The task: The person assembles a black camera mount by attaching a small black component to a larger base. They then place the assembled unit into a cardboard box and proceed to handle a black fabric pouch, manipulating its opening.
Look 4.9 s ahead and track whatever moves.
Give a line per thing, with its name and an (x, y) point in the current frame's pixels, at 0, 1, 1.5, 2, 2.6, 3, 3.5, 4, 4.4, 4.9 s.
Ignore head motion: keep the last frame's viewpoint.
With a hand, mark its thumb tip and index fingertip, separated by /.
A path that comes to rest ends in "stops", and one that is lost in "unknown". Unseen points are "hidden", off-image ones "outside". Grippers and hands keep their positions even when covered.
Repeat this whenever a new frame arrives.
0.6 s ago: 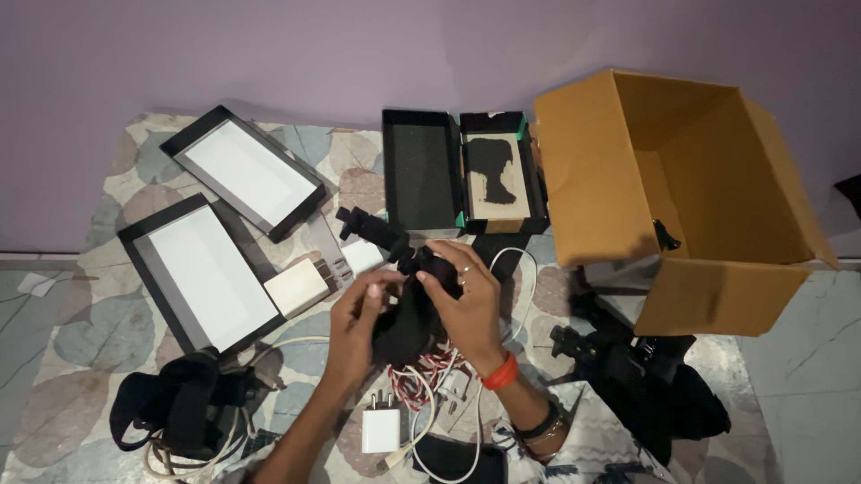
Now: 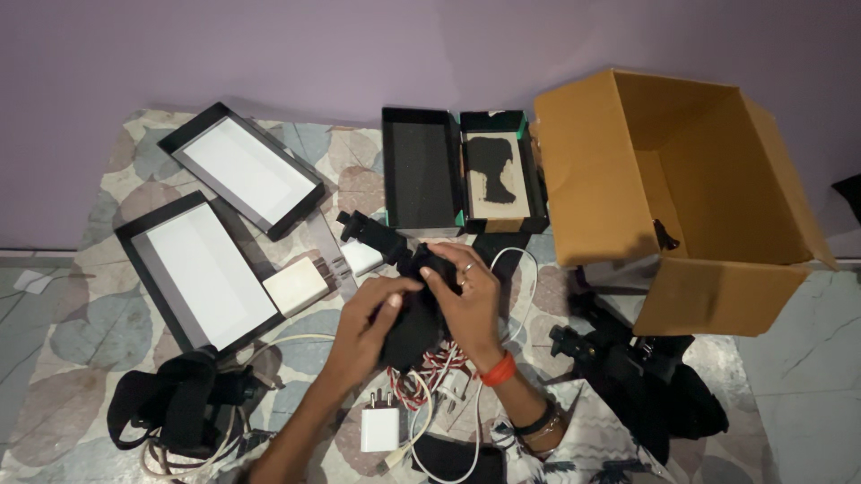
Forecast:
left hand: (395, 299)/(406, 291) (400, 300)/(387, 267) (385, 304)/(376, 280) (395, 310)/(389, 275) (401, 303)/(388, 266) (397, 308)/(376, 265) (406, 304)/(383, 271) (397, 303)/(392, 270) (418, 318)/(374, 256) (417, 319)/(375, 261)
right hand: (428, 271)/(433, 246) (434, 269)/(438, 239) (428, 277)/(428, 246) (410, 310)/(401, 272) (404, 308)/(402, 263) (402, 304)/(403, 278) (417, 294)/(427, 284) (409, 297)/(413, 281) (414, 304)/(408, 269) (417, 303)/(413, 272)

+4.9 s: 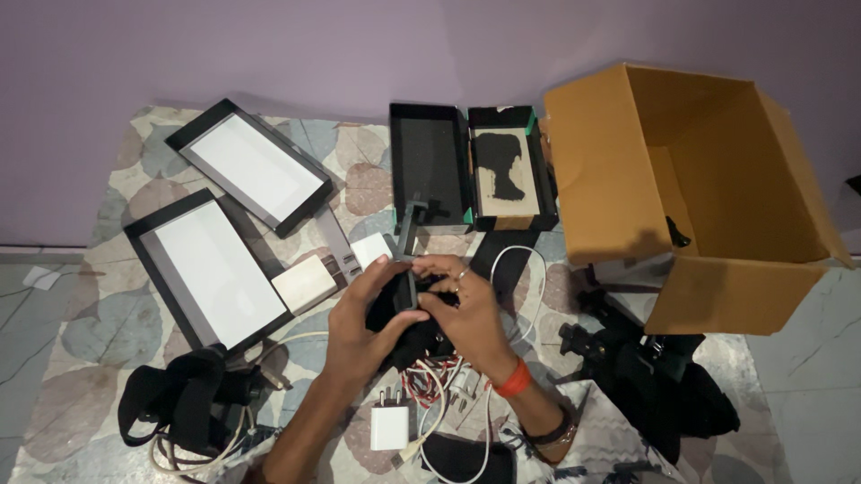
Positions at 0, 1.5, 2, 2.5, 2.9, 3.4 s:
black head strap with phone mount: (409, 298) (429, 326) (431, 322) (419, 279) (429, 306) (424, 297)
left hand: (423, 315)/(381, 256) (436, 327)/(426, 290) (423, 305)/(411, 284) (379, 282)/(369, 211) (390, 272)/(379, 280) (404, 278)/(387, 264)
right hand: (423, 298)/(419, 267) (446, 305)/(449, 280) (447, 289)/(466, 262) (461, 285)/(475, 247) (460, 284)/(467, 248) (445, 285)/(455, 258)

